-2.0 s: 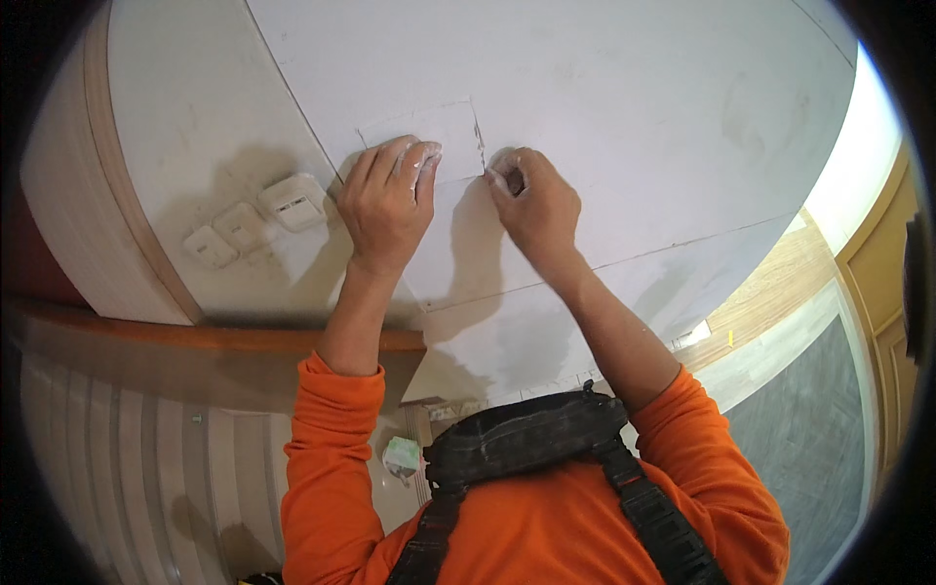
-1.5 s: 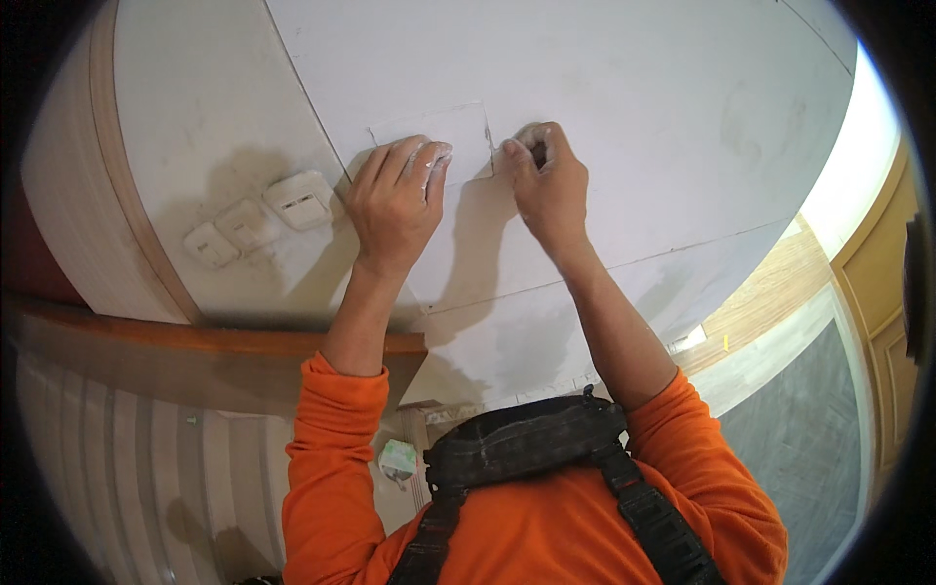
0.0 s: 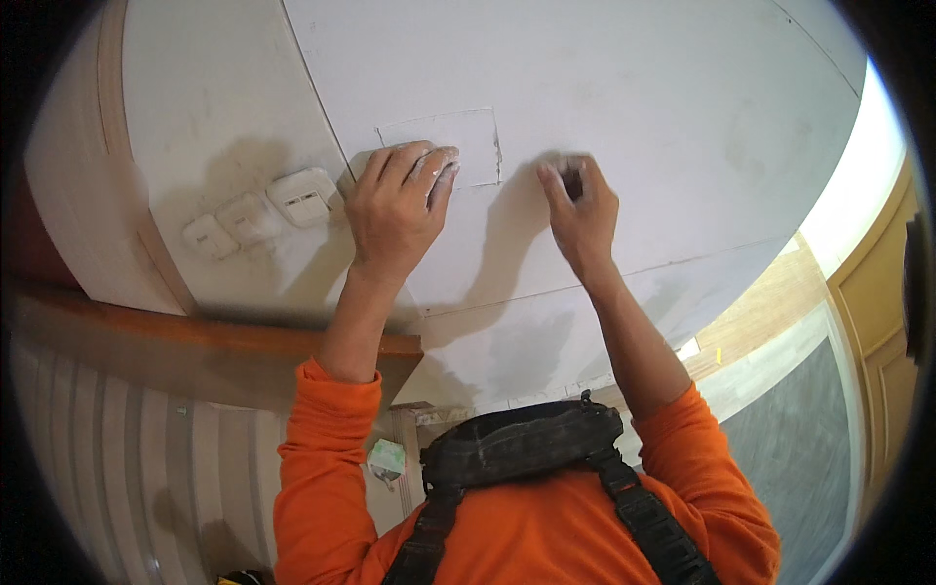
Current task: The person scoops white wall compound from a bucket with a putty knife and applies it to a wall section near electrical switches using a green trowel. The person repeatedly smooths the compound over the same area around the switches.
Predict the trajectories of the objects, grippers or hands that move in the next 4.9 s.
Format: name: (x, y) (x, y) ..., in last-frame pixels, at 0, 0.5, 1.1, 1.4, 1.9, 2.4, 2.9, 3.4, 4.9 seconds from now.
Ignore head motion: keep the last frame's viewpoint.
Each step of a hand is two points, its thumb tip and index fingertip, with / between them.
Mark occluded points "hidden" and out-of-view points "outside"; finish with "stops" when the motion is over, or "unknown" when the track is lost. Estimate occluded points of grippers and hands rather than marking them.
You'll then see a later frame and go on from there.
green plastic trowel: (388, 456) (388, 456) (388, 456) (388, 456) (403, 458) (381, 526) (413, 477) (414, 472) (405, 488)
putty knife: hidden hidden (384, 486) (384, 486) (384, 486) (388, 476) (377, 458) (384, 477) (369, 465)
left hand: (445, 169)/(449, 153) (344, 368)/(361, 377) (447, 516)/(453, 512) (436, 521)/(444, 524) (425, 469)/(431, 467) (395, 531)/(396, 534) (434, 482)/(429, 483) (428, 470)/(420, 469) (409, 493)/(419, 491)
right hand: (543, 171)/(554, 173) (526, 362)/(527, 363) (471, 443)/(471, 445) (440, 451)/(439, 446) (419, 444)/(423, 441) (401, 487)/(402, 474) (391, 455)/(389, 449) (404, 472)/(405, 468) (384, 458)/(381, 456)

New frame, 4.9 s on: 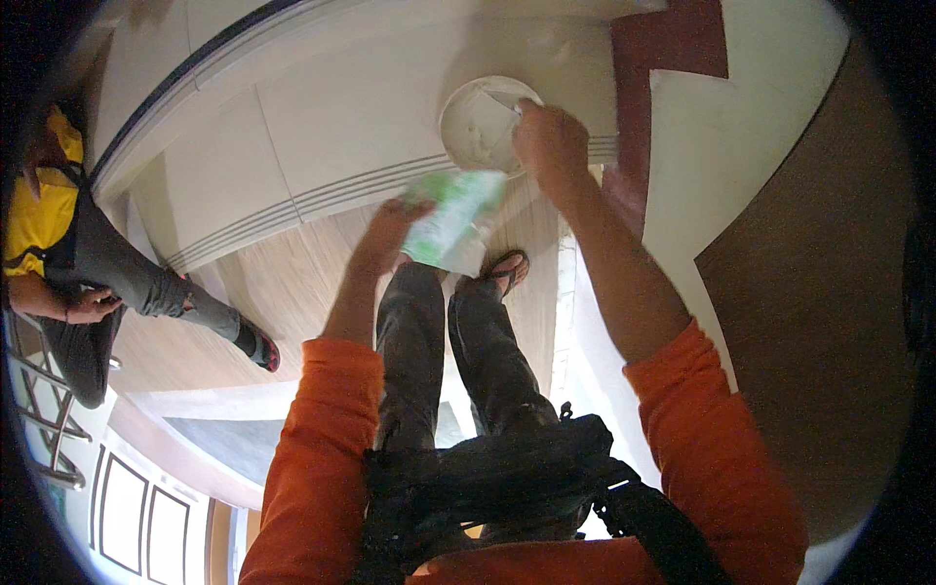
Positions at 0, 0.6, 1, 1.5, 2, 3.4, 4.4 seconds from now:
green plastic trowel: (453, 218) (512, 222) (510, 226) (439, 172) (444, 160) outside outside
putty knife: (510, 104) (475, 145) (488, 141) (564, 192) (527, 146) hidden hidden
left hand: (431, 201)/(435, 207) (504, 221)/(467, 172) (499, 221)/(489, 205) (414, 158)/(424, 162) (412, 139)/(425, 136) outside outside
right hand: (520, 128)/(524, 113) (494, 166)/(506, 157) (513, 152)/(517, 141) (568, 201)/(564, 176) (556, 177)/(546, 144) outside outside

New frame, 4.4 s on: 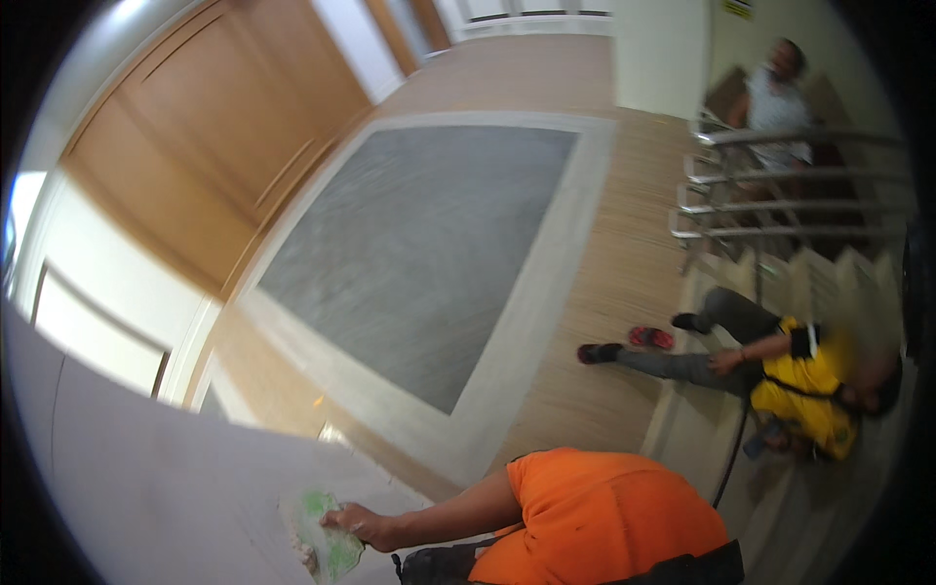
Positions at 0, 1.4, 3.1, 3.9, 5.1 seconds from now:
green plastic trowel: (320, 534) (339, 505) (356, 536) (347, 568) outside
right hand: (320, 517)/(321, 526) (343, 496)/(340, 497) (355, 522)/(356, 528) (347, 567)/(346, 569) outside

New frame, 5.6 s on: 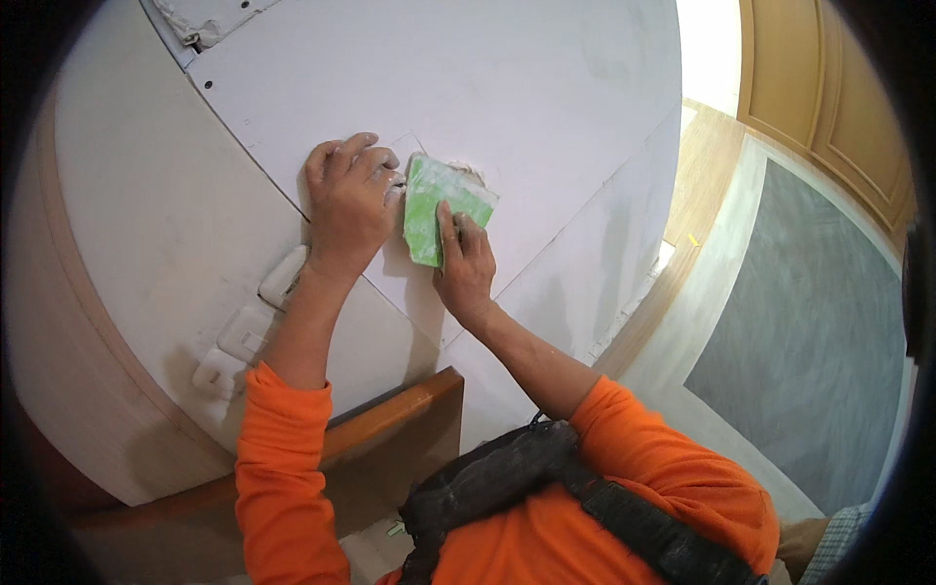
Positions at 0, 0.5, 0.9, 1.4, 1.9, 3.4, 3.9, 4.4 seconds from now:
green plastic trowel: (445, 208) (443, 245) (454, 233) (477, 240) (479, 231) (437, 272) (428, 288) (420, 251)
right hand: (448, 254)/(441, 211) (476, 279)/(459, 243) (466, 274)/(445, 238) (511, 261)/(484, 233) (509, 248)/(475, 223) (454, 307)/(428, 278) (457, 316)/(436, 287) (435, 279)/(401, 270)

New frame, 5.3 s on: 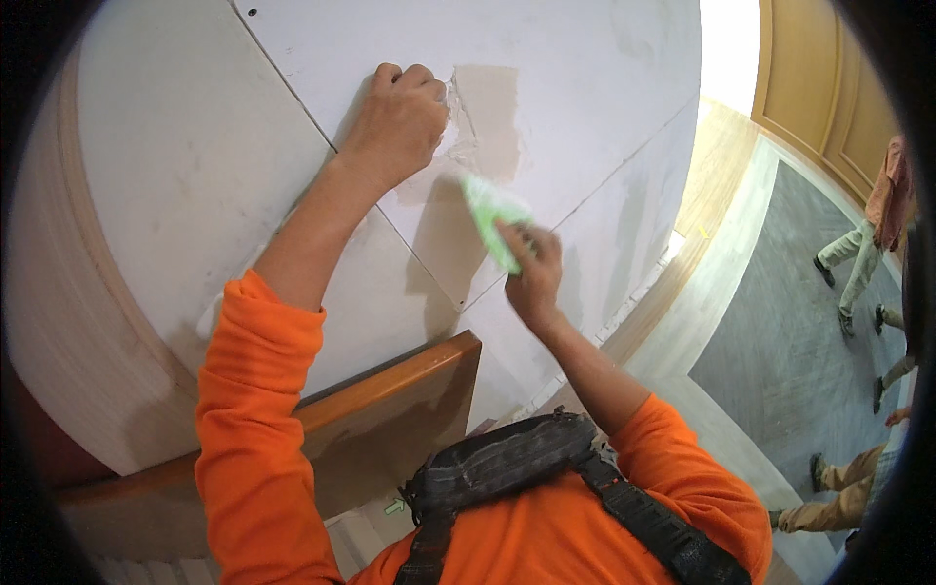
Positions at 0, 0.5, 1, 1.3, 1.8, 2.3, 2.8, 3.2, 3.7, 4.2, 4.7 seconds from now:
green plastic trowel: (494, 219) (518, 195) (550, 288) (620, 321) (646, 279) (637, 253) (558, 121) (490, 97) (513, 68) (498, 120) (521, 72)
left hand: (428, 128)/(427, 116) (425, 124)/(420, 120) (391, 148)/(403, 129) (433, 133)/(435, 108) unknown
right hand: (514, 252)/(495, 220) (524, 231)/(524, 193) (555, 302)/(557, 292) (629, 318)/(623, 317) (657, 281)/(649, 279) (649, 258)/(638, 258) (586, 148)/(565, 121) (517, 132)/(481, 105) (551, 103)/(509, 75) (521, 153)/(490, 123) (560, 106)/(518, 76)

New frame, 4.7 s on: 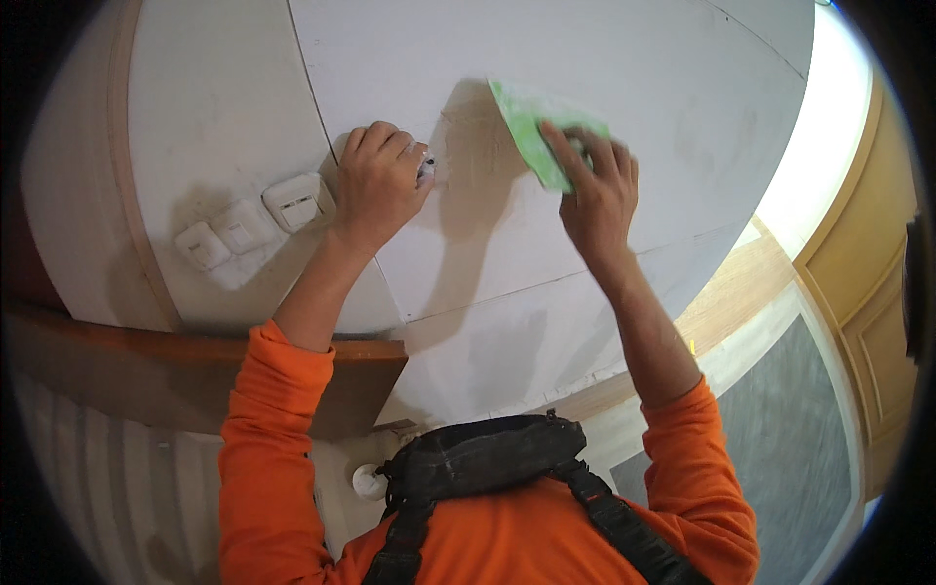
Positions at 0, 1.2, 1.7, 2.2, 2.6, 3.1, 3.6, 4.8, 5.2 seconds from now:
green plastic trowel: (544, 132) (512, 231) (511, 140) (519, 235) (490, 220) (521, 201) (467, 238) (447, 276) (528, 283)
left hand: (424, 168)/(421, 154) (422, 171)/(423, 156) (421, 173)/(423, 156) (420, 171)/(421, 158) (418, 171)/(420, 157) (417, 171)/(418, 156) (419, 172)/(420, 158) (423, 169)/(421, 160) (347, 218)/(342, 196)
right hand: (571, 179)/(536, 135) (530, 256)/(506, 222) (539, 174)/(497, 138) (523, 267)/(507, 233) (497, 262)/(473, 229) (531, 251)/(521, 206) (474, 282)/(452, 244) (466, 306)/(438, 275) (550, 298)/(540, 290)

